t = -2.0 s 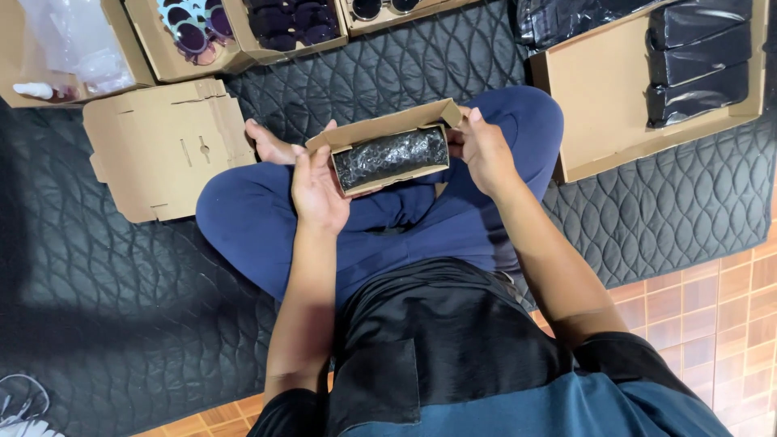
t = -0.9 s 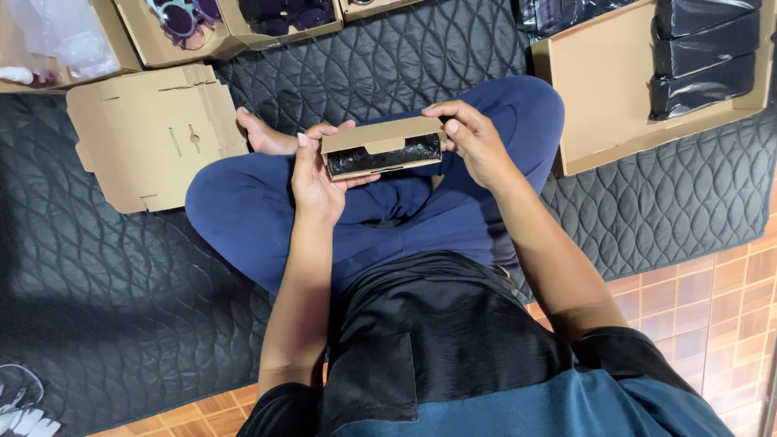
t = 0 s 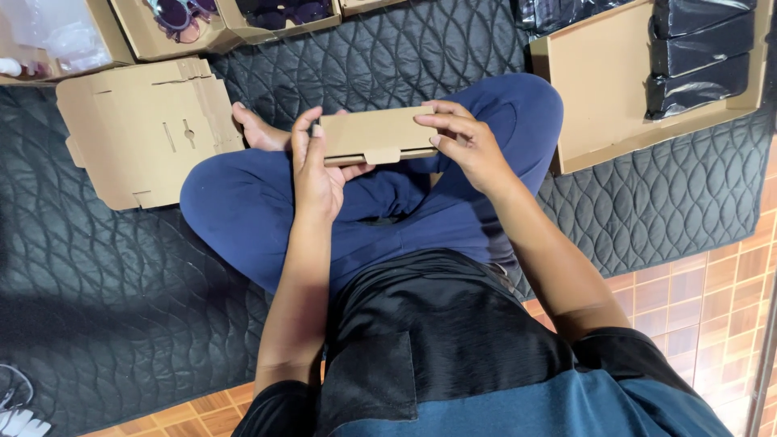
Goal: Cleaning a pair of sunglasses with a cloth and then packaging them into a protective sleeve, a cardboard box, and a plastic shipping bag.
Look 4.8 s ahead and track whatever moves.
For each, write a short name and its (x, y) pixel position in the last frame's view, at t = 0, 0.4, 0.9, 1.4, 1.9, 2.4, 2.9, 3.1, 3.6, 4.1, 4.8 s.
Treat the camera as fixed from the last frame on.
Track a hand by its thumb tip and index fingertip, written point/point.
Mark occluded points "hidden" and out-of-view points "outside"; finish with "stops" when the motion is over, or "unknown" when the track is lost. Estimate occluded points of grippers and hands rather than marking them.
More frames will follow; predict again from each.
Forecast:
small brown cardboard box: (378, 135) (367, 137) (365, 147) (365, 151) (364, 149) (354, 145) (360, 141) (359, 142) (325, 164) (327, 198) (336, 194)
left hand: (318, 132)/(317, 109) (329, 133)/(310, 101) (338, 136)/(321, 103) (349, 141)/(329, 106) (350, 140)/(328, 104) (341, 133)/(323, 107) (315, 133)/(305, 112) (309, 135)/(299, 110) (269, 135)/(283, 106) (247, 147)/(268, 109) (268, 153)/(286, 115)
right hand: (431, 140)/(420, 120) (413, 160)/(400, 138) (383, 157)/(379, 140) (388, 154)/(380, 138) (385, 158)/(372, 140) (375, 168)/(361, 136) (393, 163)/(409, 118) (391, 169)/(401, 124) (356, 209)/(362, 155) (273, 167)/(276, 104) (293, 154)/(288, 97)

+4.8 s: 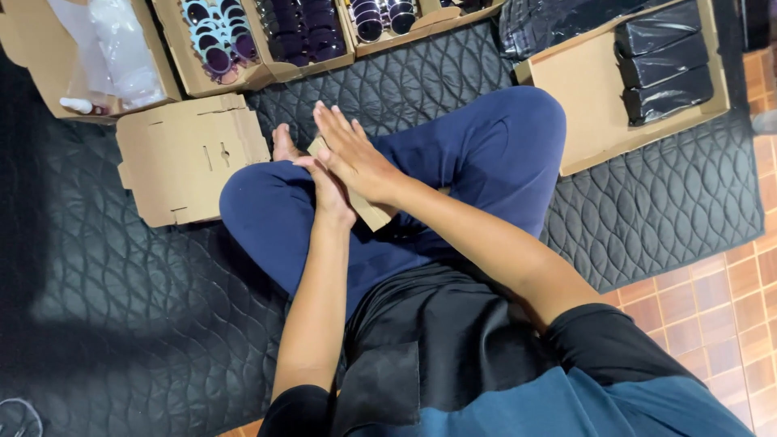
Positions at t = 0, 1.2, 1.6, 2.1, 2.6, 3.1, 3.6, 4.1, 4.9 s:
small brown cardboard box: (356, 194) (374, 147) (405, 201) (363, 147) (373, 151) (422, 133) (388, 99) (391, 102) (395, 99)
left hand: (298, 157)/(312, 129) (356, 137)/(339, 114) (351, 139)/(365, 128) (334, 133)/(337, 123) (313, 122)/(332, 105) (384, 138)/(378, 122) (364, 122)/(359, 112) (364, 121)/(362, 113) (367, 124)/(372, 112)
right hand: (321, 155)/(316, 111) (417, 190)/(420, 156) (365, 157)/(363, 107) (400, 209)/(391, 173) (397, 186)/(398, 146) (466, 127)/(471, 107) (526, 28)/(529, 18) (535, 30)/(540, 20) outside

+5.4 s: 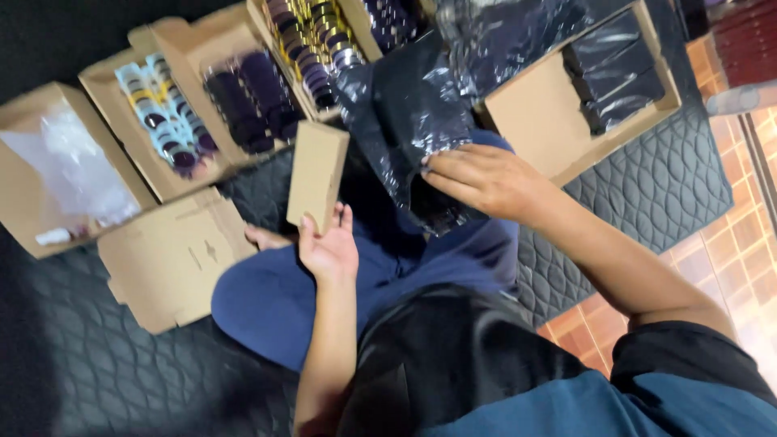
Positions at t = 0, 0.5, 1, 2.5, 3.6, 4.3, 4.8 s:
small brown cardboard box: (317, 176) (352, 180) (453, 228) (466, 229) (455, 236) hidden hidden
black plastic shipping bag: (410, 127) (419, 194) (408, 173) (407, 187) (429, 167) (458, 174) (462, 191)
left hand: (302, 216)/(306, 206) (323, 219)/(313, 200) (387, 234)/(371, 189) (386, 216)/(360, 226) (430, 212)/(416, 209) (399, 203)/(397, 203) (418, 220)/(410, 212)
right hand: (446, 178)/(427, 175) (455, 195)/(452, 200) (492, 234)/(509, 194) (480, 236)/(499, 217) (453, 233)/(457, 213) (493, 213)/(496, 214) (481, 228)/(489, 225)

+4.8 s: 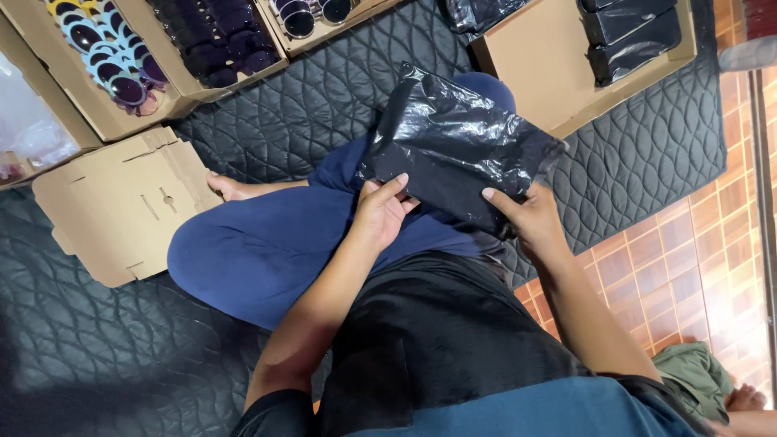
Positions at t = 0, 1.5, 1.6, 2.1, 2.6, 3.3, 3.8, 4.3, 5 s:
black plastic shipping bag: (459, 148) (456, 168) (456, 169) (452, 170) (452, 172) (439, 161) (451, 160) (447, 159) (443, 160)
left hand: (408, 177)/(400, 168) (385, 173)/(390, 167) (383, 173)/(387, 169) (382, 173)/(386, 169) (378, 168)/(382, 159) (394, 186)/(379, 159) (379, 163)/(371, 151) (373, 161)/(365, 153) (370, 160)/(364, 154)
right hand: (476, 190)/(484, 188) (516, 173)/(527, 164) (515, 174)/(534, 159) (446, 234)/(446, 193) (456, 224)/(456, 194) (467, 183)/(471, 148) (525, 166)/(535, 138) (542, 148)/(553, 129) (526, 154)/(534, 149)

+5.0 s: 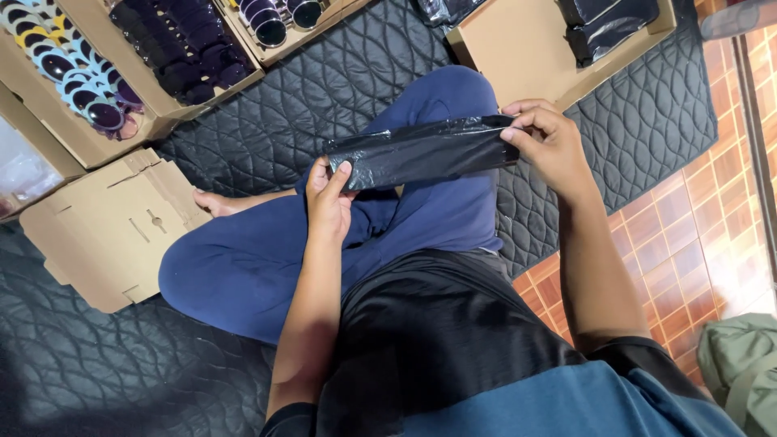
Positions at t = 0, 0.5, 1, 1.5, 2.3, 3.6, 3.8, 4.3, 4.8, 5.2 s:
black plastic shipping bag: (420, 153) (420, 151) (410, 145) (379, 135) (417, 115) (385, 229) (381, 228) (381, 225) (390, 206) (494, 83)
left hand: (347, 162)/(341, 157) (344, 161)/(339, 157) (334, 164)/(326, 159) (317, 157)/(313, 152) (372, 150)/(372, 149) (361, 224)/(359, 200) (357, 221)/(360, 199) (349, 222)/(349, 196) (371, 215)/(374, 197) (381, 166)/(379, 137)
right hand: (502, 138)/(509, 132) (500, 144)/(520, 104) (528, 113)/(541, 94) (428, 173)/(444, 79) (411, 120)/(431, 93) (398, 238)/(389, 210) (398, 236)/(388, 210) (406, 260)/(399, 217) (418, 243)/(409, 213) (495, 130)/(498, 104)

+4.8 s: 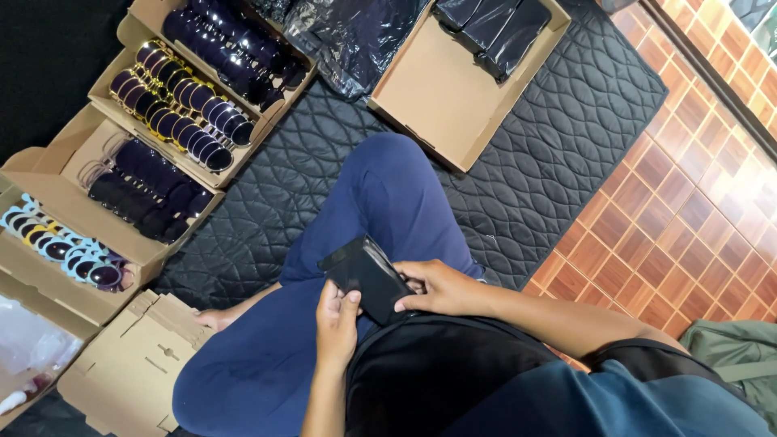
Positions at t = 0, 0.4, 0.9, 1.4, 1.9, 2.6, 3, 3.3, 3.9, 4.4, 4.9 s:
black plastic shipping bag: (369, 280) (417, 147) (447, 73) (447, 45) (446, 39) (429, 56) (424, 56) (424, 53) (411, 61) (405, 61) (391, 89)
left hand: (356, 294)/(356, 275) (345, 251)/(341, 222) (322, 245)/(332, 237) (320, 241)/(330, 236) (320, 241)/(331, 236) (324, 234)/(335, 229) (323, 234)/(334, 228) (325, 233)/(336, 228) (324, 236)/(334, 231) (330, 256)/(323, 238) (232, 308)/(219, 300)
right hand: (403, 309)/(386, 283) (433, 188)/(429, 163) (447, 100)/(447, 96) (447, 69)/(443, 69) (445, 61)/(448, 60) (423, 80)/(426, 80) (415, 83)/(454, 56) (424, 66)/(456, 42) (422, 71)/(448, 34) (418, 63)/(445, 25) (348, 168)/(347, 158)

